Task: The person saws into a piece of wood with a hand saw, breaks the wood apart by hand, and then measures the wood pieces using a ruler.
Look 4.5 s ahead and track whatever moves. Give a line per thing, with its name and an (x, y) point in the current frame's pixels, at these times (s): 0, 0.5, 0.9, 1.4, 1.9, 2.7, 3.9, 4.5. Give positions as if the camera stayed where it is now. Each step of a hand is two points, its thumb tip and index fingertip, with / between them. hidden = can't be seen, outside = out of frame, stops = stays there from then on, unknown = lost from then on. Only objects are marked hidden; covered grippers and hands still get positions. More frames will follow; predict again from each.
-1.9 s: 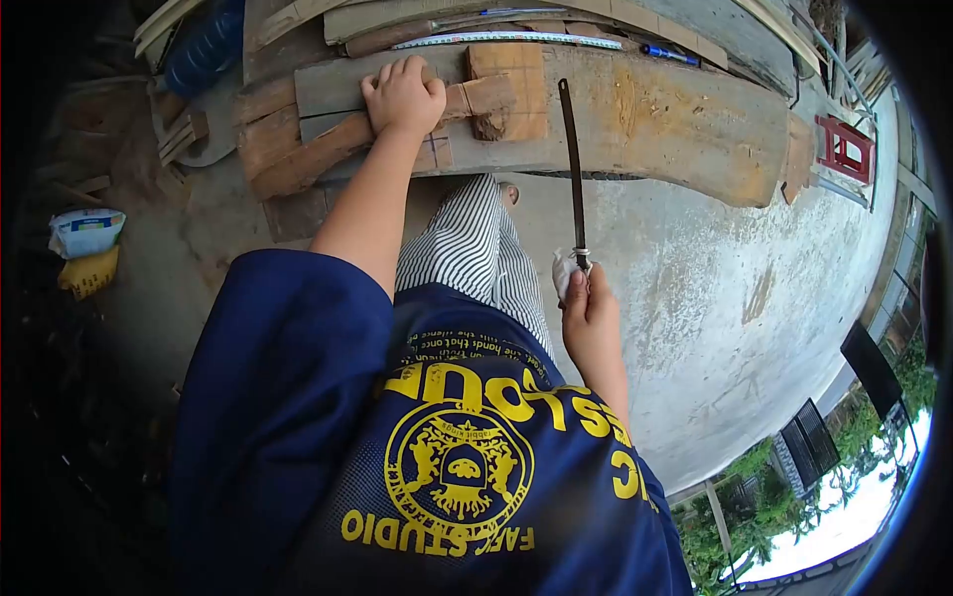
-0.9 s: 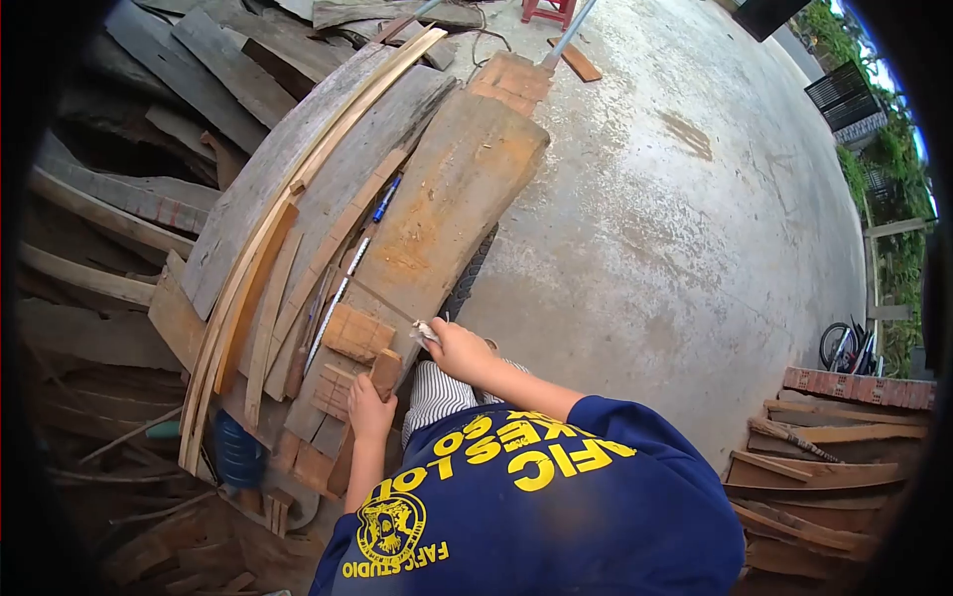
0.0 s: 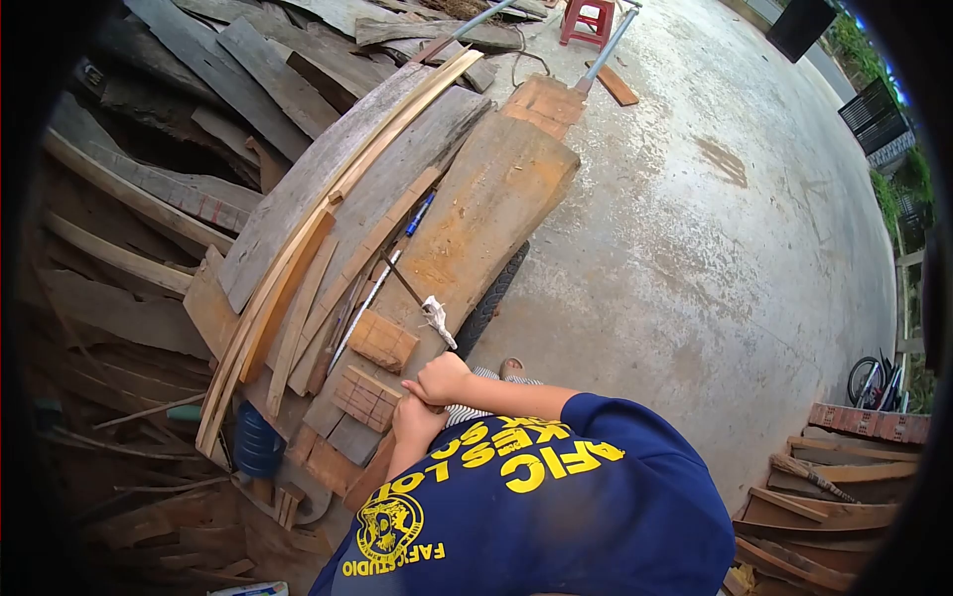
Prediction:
hand saw with cloth-wrapped handle: (420, 299) (420, 299) (420, 299) (420, 299) (416, 300) (384, 337) (378, 375) (389, 377)
long reddish-brown piece of wood: (387, 456) (396, 437) (384, 427) (378, 438) (354, 406) (352, 416) stops
left hand: (440, 408)/(425, 394) (456, 396)/(441, 386) (445, 391)/(436, 385) (437, 396)/(424, 385) (380, 372)/(353, 358) (371, 375)/(341, 363) (349, 380)/(343, 379) (362, 374)/(354, 369)
right hand: (406, 386)/(438, 390) (436, 376)/(459, 380) (437, 375)/(458, 377) (419, 375)/(442, 372) (433, 315)/(444, 295) (409, 355)/(414, 345) (412, 384)/(416, 382) (417, 386)/(424, 384)

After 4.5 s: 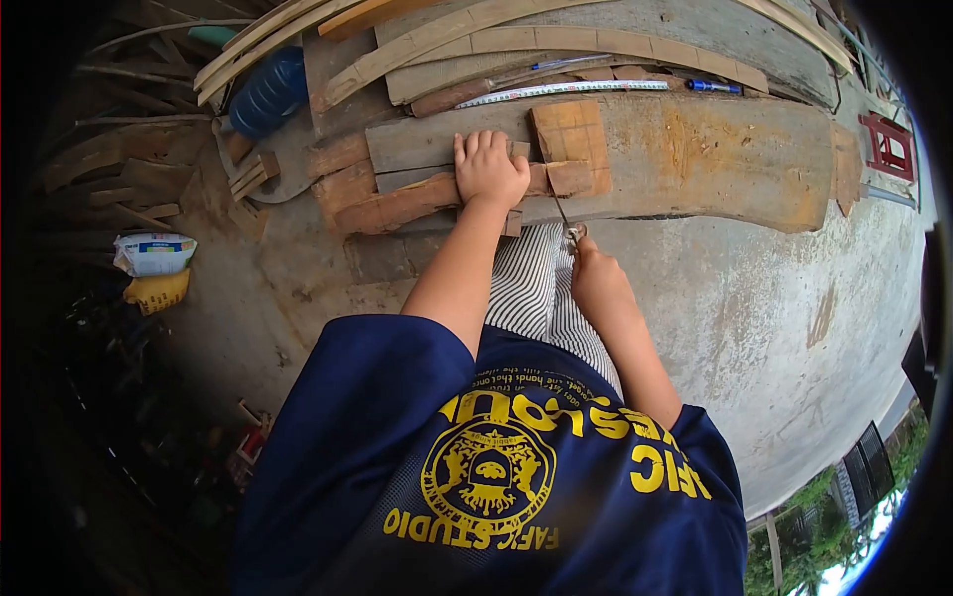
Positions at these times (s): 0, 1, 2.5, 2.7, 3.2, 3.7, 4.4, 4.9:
hand saw with cloth-wrapped handle: (564, 218) (559, 219) (561, 220) (541, 185) (556, 216) (537, 179) (587, 268) (587, 184)
long reddish-brown piece of wood: (454, 189) (452, 190) (455, 186) (457, 189) (457, 189) (456, 187) (458, 184) (471, 176)
left hand: (511, 156)/(503, 139) (484, 145)/(472, 134) stops
right hand: (579, 256)/(583, 256) (577, 274)/(582, 273) (581, 269)/(586, 268) (559, 224)/(563, 219) (576, 257)/(581, 255) (557, 213)/(558, 204) (611, 325)/(613, 320) (606, 222)/(610, 222)

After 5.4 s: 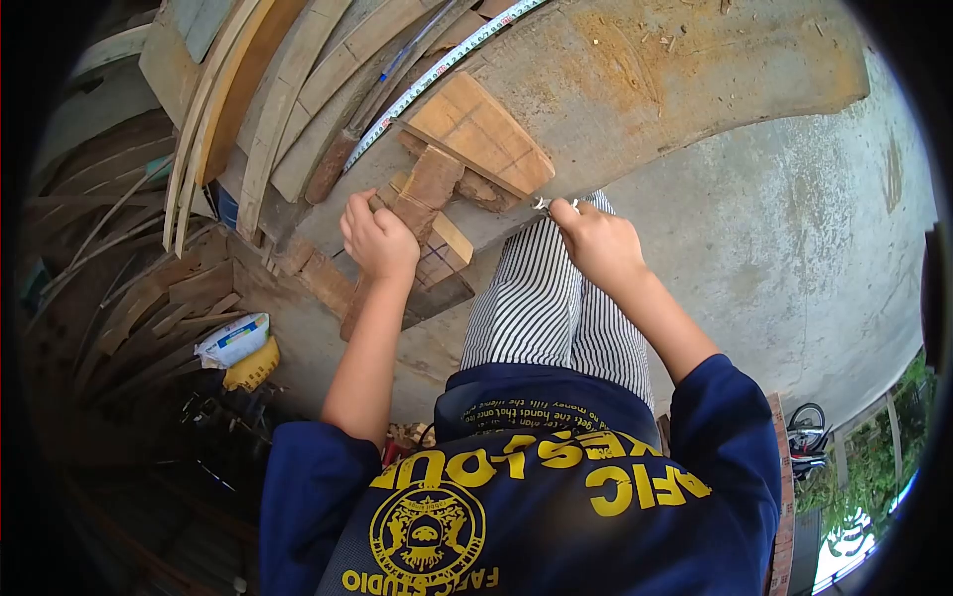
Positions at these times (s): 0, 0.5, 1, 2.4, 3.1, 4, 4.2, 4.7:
hand saw with cloth-wrapped handle: (509, 191) (445, 221) (485, 243) (516, 276) (487, 183) (469, 169) stops
right hand: (572, 224)/(567, 218) (498, 262)/(502, 251) (534, 291)/(537, 280) (577, 334)/(579, 325) (528, 222)/(534, 214) (535, 213)/(538, 205) (541, 217)/(538, 206) (543, 220)/(541, 206)

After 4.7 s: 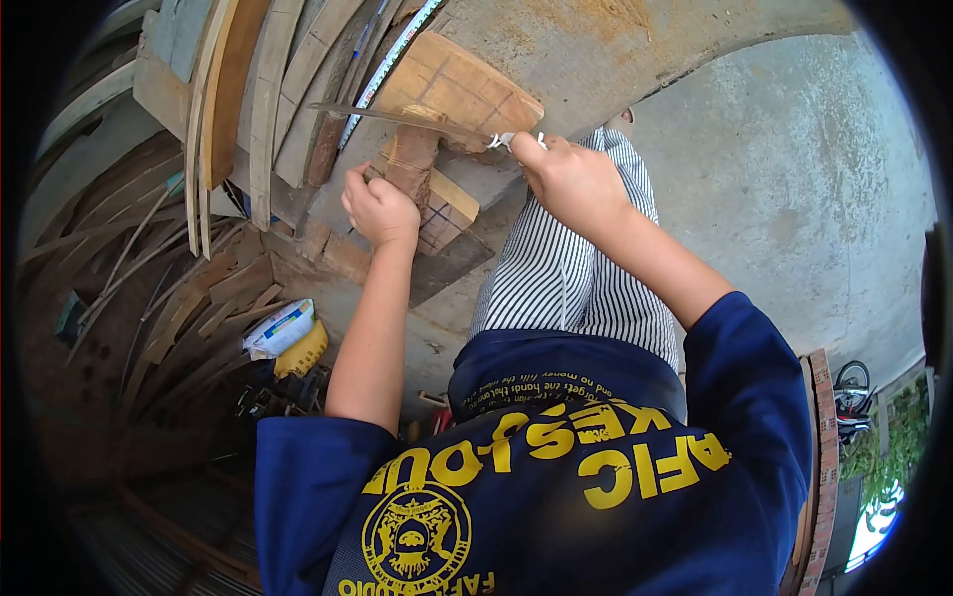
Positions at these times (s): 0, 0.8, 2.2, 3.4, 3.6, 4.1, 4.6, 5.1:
hand saw with cloth-wrapped handle: (450, 130) (470, 184) (441, 166) (439, 163) (501, 188) (479, 180) (442, 165) (470, 184)
right hand: (536, 164)/(532, 150) (523, 223)/(531, 217) (481, 196)/(485, 186) (482, 189)/(487, 177) (552, 231)/(556, 222) (522, 216)/(525, 207) (490, 193)/(491, 180) (524, 216)/(529, 207)

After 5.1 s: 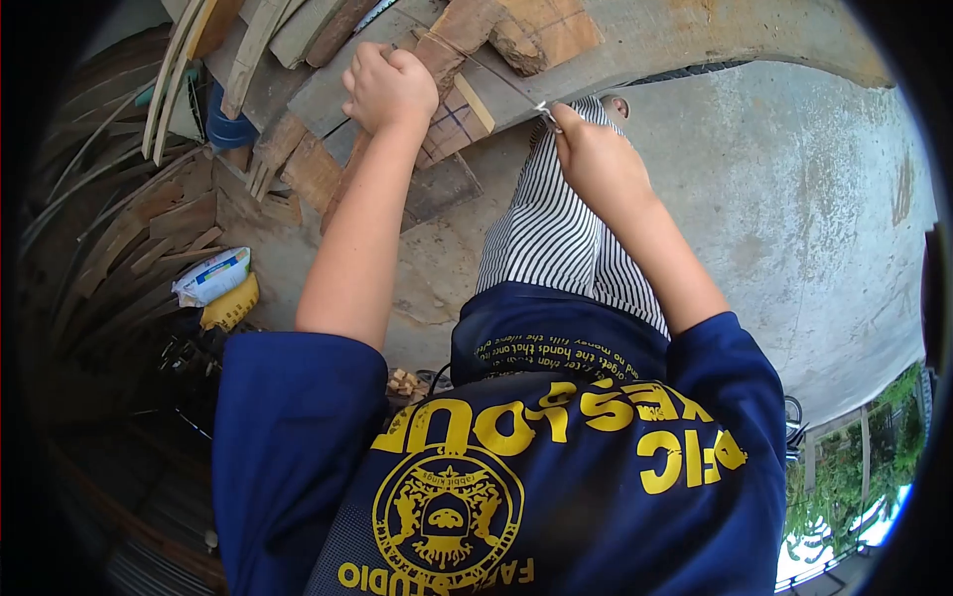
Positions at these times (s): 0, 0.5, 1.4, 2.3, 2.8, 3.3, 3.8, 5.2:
hand saw with cloth-wrapped handle: (509, 85) (522, 86) (502, 73) (558, 111) (497, 68) (485, 65) (546, 128) (632, 23)
long reddish-brown piece of wood: (396, 103) (398, 97) (394, 111) (396, 121) (388, 118) (393, 114) (392, 114) (383, 127)
left hand: (394, 57)/(383, 50) (395, 57)/(382, 50) (398, 55)/(388, 50) (403, 58)/(388, 50) (397, 49)/(380, 48) (395, 49)/(380, 49) (398, 54)/(389, 48) (460, 59)/(431, 34)
right hand: (561, 132)/(565, 126) (573, 130)/(572, 117) (544, 118)/(546, 107) (592, 164)/(595, 151) (531, 108)/(534, 99) (521, 99)/(524, 87) (578, 169)/(589, 166) (659, 221)/(671, 200)

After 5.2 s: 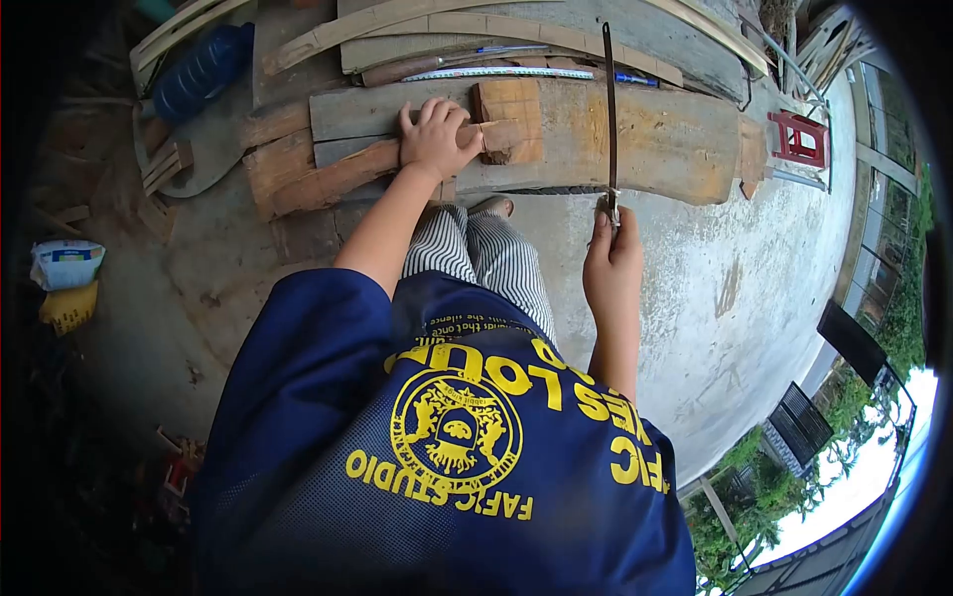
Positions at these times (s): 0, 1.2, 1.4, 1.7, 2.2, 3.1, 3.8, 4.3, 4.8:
hand saw with cloth-wrapped handle: (614, 156) (565, 131) (565, 131) (565, 131) (565, 131) (565, 131) (565, 131) (565, 131) (558, 140)
long reddish-brown piece of wood: (395, 155) (419, 297) (438, 303) (436, 287) (393, 282) (381, 213) (422, 155) (397, 152) (395, 154)
left hand: (474, 138)/(463, 114) (487, 252)/(486, 253) (492, 245)/(497, 245) (472, 229)/(481, 227) (474, 254)/(459, 222) (466, 218)/(472, 196) (490, 173)/(492, 144) (449, 165)/(454, 121) (470, 148)/(454, 108)
right hand: (601, 218)/(601, 216) (505, 206)/(506, 189) (508, 164)/(504, 181) (492, 140)/(483, 166) (509, 175)/(509, 168) (482, 188)/(493, 205) (547, 123)/(535, 141) (532, 148)/(552, 144) (543, 180)/(562, 175)

